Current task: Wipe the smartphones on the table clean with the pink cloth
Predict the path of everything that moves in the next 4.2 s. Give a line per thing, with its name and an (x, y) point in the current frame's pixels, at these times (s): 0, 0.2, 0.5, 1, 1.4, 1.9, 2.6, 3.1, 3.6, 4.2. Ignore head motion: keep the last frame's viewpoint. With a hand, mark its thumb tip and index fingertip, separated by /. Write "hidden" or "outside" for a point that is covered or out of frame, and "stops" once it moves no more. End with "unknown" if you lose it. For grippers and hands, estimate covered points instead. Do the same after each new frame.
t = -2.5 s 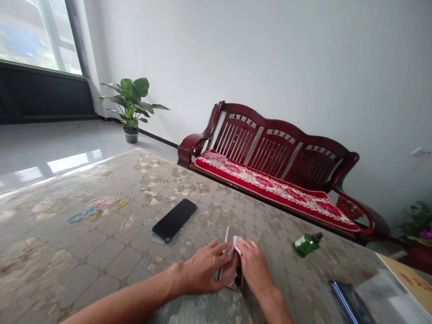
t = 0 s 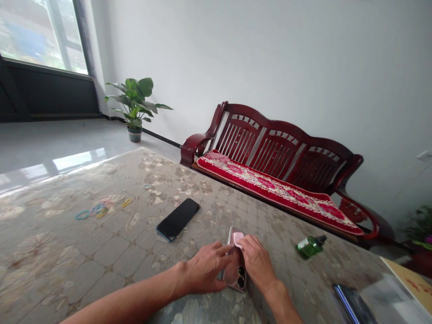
left hand: (224, 286)/(231, 269) (224, 286)/(230, 269) (223, 287)/(229, 269) (223, 287)/(229, 270) (225, 286)/(228, 270) (225, 285)/(233, 267) (225, 285)/(232, 268) (227, 285)/(232, 270) (227, 286)/(229, 273) (226, 287)/(224, 277)
right hand: (244, 247)/(236, 249) (243, 248)/(233, 247) (242, 243)/(231, 238) (236, 245)/(226, 238) (237, 248)/(226, 239) (245, 251)/(232, 241) (248, 252)/(235, 241) (247, 257)/(234, 245) (242, 256)/(229, 244) (240, 255)/(227, 244)

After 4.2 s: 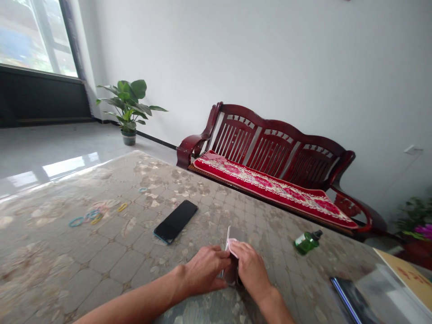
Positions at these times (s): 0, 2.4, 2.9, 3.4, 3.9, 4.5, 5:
rose-gold smartphone: (234, 261) (235, 237) (230, 241) (227, 249) (227, 248) (228, 248) (231, 248)
small pink cloth: (232, 243) (247, 233) (235, 232) (229, 237) (231, 237) (234, 243) (237, 249)
left hand: (227, 287)/(224, 277) (242, 259)/(244, 257) (230, 251)/(229, 233) (220, 260)/(220, 241) stops
right hand: (239, 254)/(226, 243) (255, 241)/(242, 229) (242, 243)/(231, 235) (237, 250)/(225, 236) (240, 253)/(228, 235) (244, 262)/(230, 243) (247, 269)/(234, 248)

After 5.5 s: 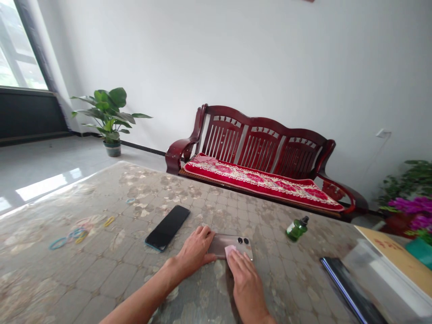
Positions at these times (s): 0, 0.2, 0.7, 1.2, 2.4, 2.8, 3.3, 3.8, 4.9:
small pink cloth: (229, 250) (243, 249) (237, 248) (232, 249) (247, 249) (248, 249) (250, 244) (251, 246) (245, 247)
left hand: (214, 257)/(216, 240) (214, 257)/(216, 240) (214, 257)/(215, 240) (215, 257)/(216, 240) (215, 257)/(216, 240) (215, 257)/(216, 239) (215, 258)/(217, 240) (215, 258)/(216, 238) (220, 246)/(227, 240)
right hand: (242, 269)/(227, 250) (252, 265)/(237, 248) (247, 264)/(233, 247) (240, 266)/(226, 249) (252, 257)/(244, 254) (256, 251)/(247, 253) (253, 245)/(249, 238) (254, 246)/(250, 245) (249, 255)/(243, 257)

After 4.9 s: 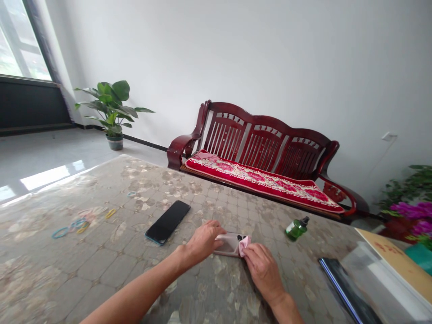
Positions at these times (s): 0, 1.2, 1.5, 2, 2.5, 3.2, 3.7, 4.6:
small pink cloth: (244, 245) (244, 252) (240, 255) (238, 251) (238, 246) (246, 249) (236, 250) (235, 247)
left hand: (219, 242)/(226, 237) (243, 257)/(241, 260) (236, 264)/(243, 264) (206, 239)/(210, 241) (210, 254)/(215, 234) stops
right hand: (247, 253)/(242, 254) (245, 254)/(243, 248) (243, 257)/(237, 249) (242, 255)/(236, 252) (243, 247)/(237, 250) (251, 251)/(243, 251) (240, 252)/(234, 254) (237, 252)/(231, 248)

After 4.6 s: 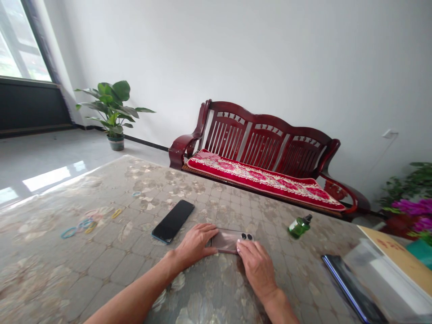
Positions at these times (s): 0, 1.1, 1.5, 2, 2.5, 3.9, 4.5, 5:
small pink cloth: (240, 245) (247, 245) (247, 245) (246, 245) (251, 244) (254, 236) (255, 249) (252, 243)
right hand: (242, 249)/(235, 246) (253, 247)/(246, 248) (251, 250)/(244, 249) (248, 247)/(242, 248) (255, 246)/(249, 246) (257, 234)/(253, 239) (260, 249)/(254, 253) (254, 244)/(249, 246)

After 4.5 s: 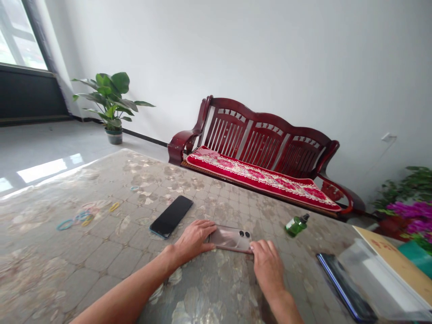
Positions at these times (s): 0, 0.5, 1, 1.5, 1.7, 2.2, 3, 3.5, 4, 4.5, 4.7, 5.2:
rose-gold smartphone: (230, 238) (229, 238) (232, 235) (231, 236) (232, 235) (226, 230) (226, 229) (228, 233) (226, 235) (227, 236) (229, 238) (234, 238)
small pink cloth: (252, 246) (249, 240) (222, 243) (247, 233) (247, 232) (243, 222) (240, 220) (245, 225) (245, 228) (244, 232) (248, 232) (257, 232)
left hand: (213, 246)/(218, 231) (214, 252)/(218, 233) (217, 257)/(219, 237) (220, 259)/(219, 243) (220, 255)/(222, 243) (212, 235)/(213, 236) (214, 234)/(212, 238) (212, 235)/(211, 238) (211, 234)/(212, 235) (211, 236)/(213, 236) (215, 237)/(214, 240) (217, 238)/(216, 242)
right hand: (257, 247)/(250, 250) (251, 241)/(246, 243) (226, 244)/(220, 246) (249, 232)/(245, 233) (249, 230)/(245, 231) (245, 221)/(240, 222) (243, 225)/(236, 224) (247, 229)/(240, 228) (247, 231)/(240, 229) (247, 235)/(241, 232) (246, 236)/(240, 233) (253, 236)/(246, 233)

